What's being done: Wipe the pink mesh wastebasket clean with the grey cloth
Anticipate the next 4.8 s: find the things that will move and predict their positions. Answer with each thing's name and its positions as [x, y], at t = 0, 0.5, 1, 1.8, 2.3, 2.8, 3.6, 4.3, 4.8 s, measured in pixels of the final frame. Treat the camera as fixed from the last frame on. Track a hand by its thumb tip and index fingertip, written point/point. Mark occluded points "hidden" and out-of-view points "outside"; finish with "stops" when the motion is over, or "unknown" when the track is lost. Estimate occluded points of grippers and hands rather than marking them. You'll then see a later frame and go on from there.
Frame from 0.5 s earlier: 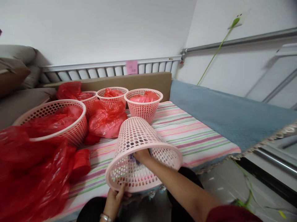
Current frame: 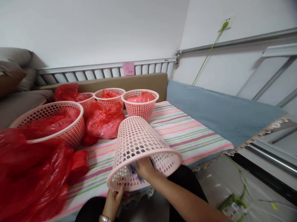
pink mesh wastebasket: [141, 152] [140, 153] [141, 152] [139, 155] [145, 153] [141, 154] [139, 160] [145, 158] [147, 159]
grey cloth: [135, 154] [136, 152] [136, 178] [135, 150] [137, 173] [137, 153] [137, 162] [138, 169] [137, 171]
left hand: [125, 182]/[126, 182] [124, 181]/[125, 180] [122, 183]/[123, 182] [133, 186]/[135, 186] [132, 185]/[134, 190] [128, 182]/[128, 187] [117, 190]/[117, 200] [128, 188]/[131, 190] [127, 184]/[128, 193]

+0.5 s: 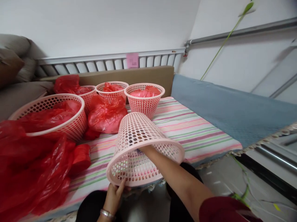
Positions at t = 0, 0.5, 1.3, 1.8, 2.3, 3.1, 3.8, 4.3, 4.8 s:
pink mesh wastebasket: [142, 149] [144, 148] [142, 152] [148, 150] [144, 151] [142, 157] [148, 155] [151, 156] [147, 152]
grey cloth: [138, 149] [138, 175] [138, 146] [139, 170] [139, 149] [140, 158] [141, 166] [140, 168] [139, 170]
left hand: [127, 177]/[127, 176] [124, 180]/[125, 178] [135, 183]/[137, 182] [134, 181]/[136, 186] [130, 178]/[130, 183] [119, 186]/[118, 196] [130, 185]/[133, 186] [129, 181]/[130, 189] [128, 179]/[130, 182]
right hand: [134, 141]/[133, 134] [141, 183]/[137, 173] [132, 140]/[132, 133] [140, 170]/[137, 160] [134, 141]/[133, 134] [130, 140]/[130, 135] [142, 171]/[139, 161] unknown

